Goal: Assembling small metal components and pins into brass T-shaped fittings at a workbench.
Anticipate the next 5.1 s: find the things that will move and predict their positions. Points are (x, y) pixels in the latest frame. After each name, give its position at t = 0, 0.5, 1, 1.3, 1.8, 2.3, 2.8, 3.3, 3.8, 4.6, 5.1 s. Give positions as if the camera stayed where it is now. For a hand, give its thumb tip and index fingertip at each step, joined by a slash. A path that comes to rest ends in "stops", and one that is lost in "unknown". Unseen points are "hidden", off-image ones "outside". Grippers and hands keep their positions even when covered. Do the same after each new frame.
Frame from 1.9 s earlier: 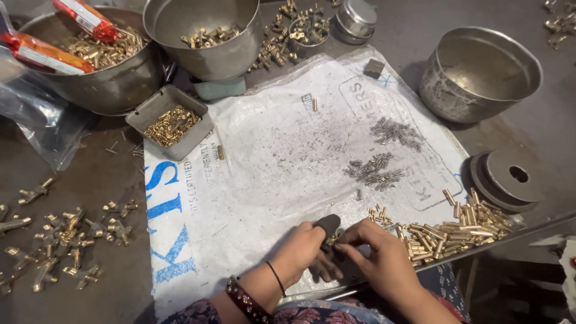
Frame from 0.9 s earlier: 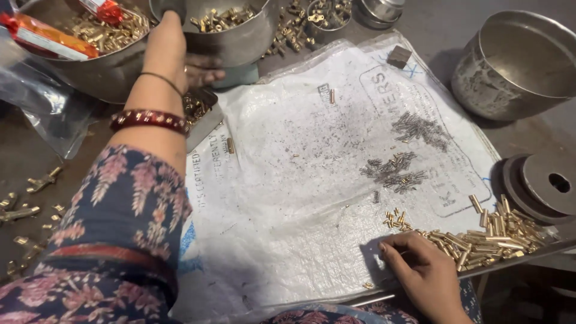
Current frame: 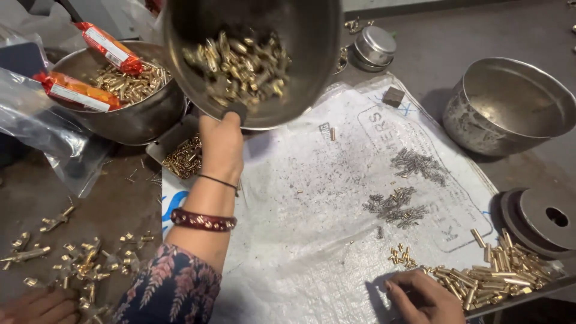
steel bowl: (252, 52) (295, 136) (302, 89) (298, 98) (305, 87) stops
pile of brass T-shaped fittings: (239, 68) (284, 164) (301, 190) (301, 190) (301, 190) (293, 190) (302, 209) (304, 209) (300, 213) stops
left hand: (236, 112)/(234, 95) (256, 185)/(226, 145) (253, 149)/(220, 96) (271, 137)/(278, 132) (259, 167)/(262, 144) (275, 169)/(275, 156) (256, 184)/(260, 169) (283, 155)/(281, 146) (214, 175)/(245, 170) (257, 207)/(262, 188) (279, 212)/(308, 197)
right hand: (388, 285)/(391, 283) (392, 286)/(392, 280) (394, 285)/(394, 279) (393, 283)/(393, 277) (389, 241)/(384, 232) (315, 170)/(314, 165) (367, 200)/(352, 189) (365, 197)/(347, 185) (390, 193)/(370, 182) (352, 217)/(353, 199) (351, 226)/(334, 220)

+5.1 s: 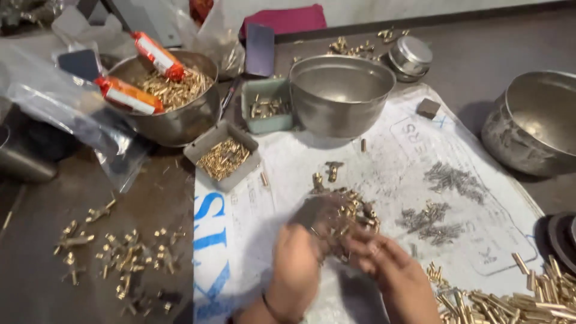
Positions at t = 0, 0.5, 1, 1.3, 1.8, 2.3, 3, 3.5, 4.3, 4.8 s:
left hand: (311, 216)/(340, 202) (317, 223)/(321, 194) (331, 261)/(331, 220) (340, 256)/(316, 204) (405, 299)/(400, 264) (404, 295)/(396, 269) (395, 290)/(394, 266) (396, 288)/(394, 271) (278, 243)/(288, 224) (282, 251)/(289, 235)
right hand: (381, 235)/(362, 227) (361, 286)/(356, 272) (361, 279)/(355, 268) (360, 282)/(355, 269) (369, 290)/(365, 277) (370, 288)/(363, 277) (373, 286)/(369, 279) (371, 285)/(370, 283) (362, 275)/(357, 268) (321, 233)/(321, 221)

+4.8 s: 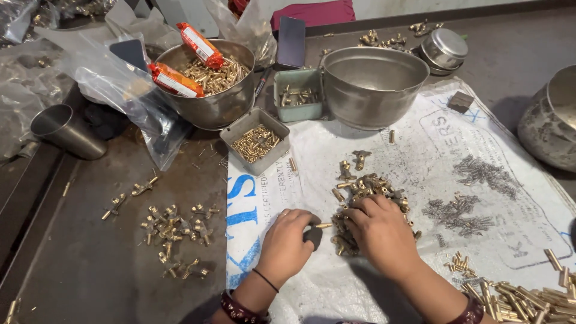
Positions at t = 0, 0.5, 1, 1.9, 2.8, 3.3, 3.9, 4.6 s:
pile of brass T-shaped fittings: (369, 202) (362, 197) (372, 203) (372, 203) (372, 203) (353, 197) (368, 198) (373, 210)
small brass sleeve: (324, 225) (328, 222) (358, 236) hidden hidden (358, 93) stops
handful of brass fittings: hidden hidden hidden hidden (323, 214) (290, 230) (297, 240) (293, 237)
left hand: (308, 240)/(315, 225) (313, 236)/(321, 219) (347, 246)/(353, 229) (331, 146)/(344, 140) (323, 225)/(326, 210) (299, 203)/(299, 222) (310, 223)/(316, 218) (304, 223)/(313, 214)
right hand: (347, 225)/(347, 213) (353, 226)/(358, 218) (373, 245)/(372, 234) (394, 261)/(393, 250) (384, 243)/(383, 230) (346, 201)/(344, 189) (338, 231)/(340, 215) (371, 260)/(369, 245)

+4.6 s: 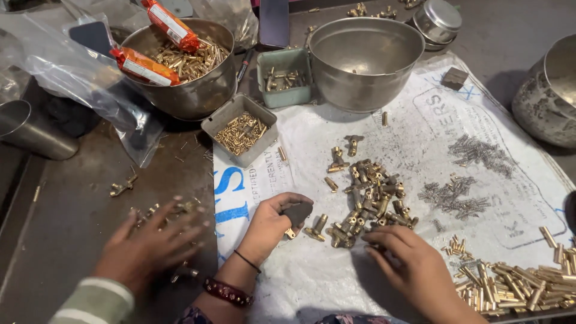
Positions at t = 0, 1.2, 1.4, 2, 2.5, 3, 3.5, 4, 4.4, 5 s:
pile of brass T-shaped fittings: (372, 200) (372, 200) (372, 200) (372, 200) (372, 200) (372, 200) (366, 201) (370, 197) (366, 197) (356, 183)
handful of brass fittings: (291, 230) (298, 236) (297, 235) (301, 233) (309, 211) (323, 200) (326, 201) (326, 201) hidden hidden
brass T-shaped fitting: hidden hidden hidden hidden hidden hidden hidden hidden (311, 209) (356, 239)
left hand: (301, 215)/(310, 205) (307, 215)/(312, 226) (307, 214)/(312, 227) (310, 211)/(310, 228) (302, 215)/(305, 212) (317, 206)/(316, 187) (314, 203)/(319, 187) (312, 232)/(324, 184) (298, 225)/(311, 207) (373, 255)/(369, 245)
right hand: (374, 252)/(371, 237) (350, 255)/(351, 237) (354, 255)/(354, 236) (352, 259)/(351, 241) (351, 260)/(348, 245) (355, 262)/(356, 237) (373, 240)/(381, 204) (366, 268)/(375, 203) (347, 249)/(349, 195) (403, 228)/(418, 194)

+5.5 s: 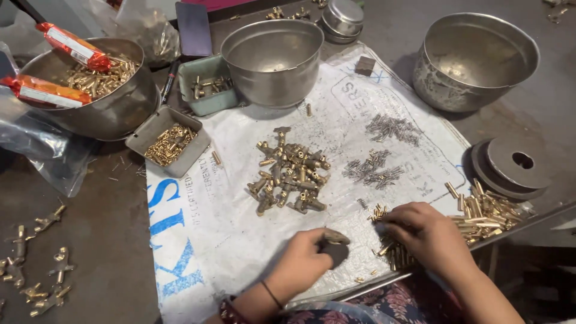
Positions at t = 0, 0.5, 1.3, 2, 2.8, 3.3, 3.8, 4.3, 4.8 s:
brass T-shaped fitting: (334, 238) (322, 238) (316, 238) (313, 240) (314, 244) (320, 256) (313, 251) (296, 242) (302, 243)
left hand: (337, 258)/(348, 243) (324, 256)/(335, 246) (331, 251)/(338, 240) (323, 252)/(330, 243) (310, 259)/(319, 237) (331, 271)/(342, 258) (330, 268)/(334, 263) (293, 220)/(311, 246) (295, 216)/(312, 241)
right hand: (387, 228)/(384, 215) (386, 220)/(386, 206) (452, 182)/(460, 171) (439, 192)/(449, 181) (330, 234)/(325, 224) (329, 247)/(321, 233) (328, 247)/(329, 225) (383, 217)/(383, 208) (323, 241)/(321, 230)

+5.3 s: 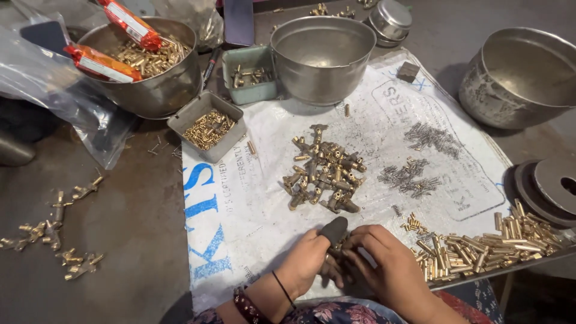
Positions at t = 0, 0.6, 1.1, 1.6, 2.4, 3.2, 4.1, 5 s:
brass T-shaped fitting: hidden (300, 192) (314, 212) (256, 194) (290, 286) (365, 239) (364, 244) (360, 252)
left hand: (336, 228)/(346, 243) (300, 215)/(293, 198) (327, 226)/(318, 207) (267, 203)/(257, 185) (287, 298)/(291, 293) (377, 252)/(381, 242) (363, 258)/(368, 241) (373, 273)/(375, 266)
right hand: (352, 254)/(351, 244) (433, 208)/(433, 200) (415, 248)/(407, 232) (263, 283)/(242, 278) (419, 235)/(414, 227) (483, 202)/(490, 191) (380, 242)/(373, 234) (374, 249)/(373, 242)

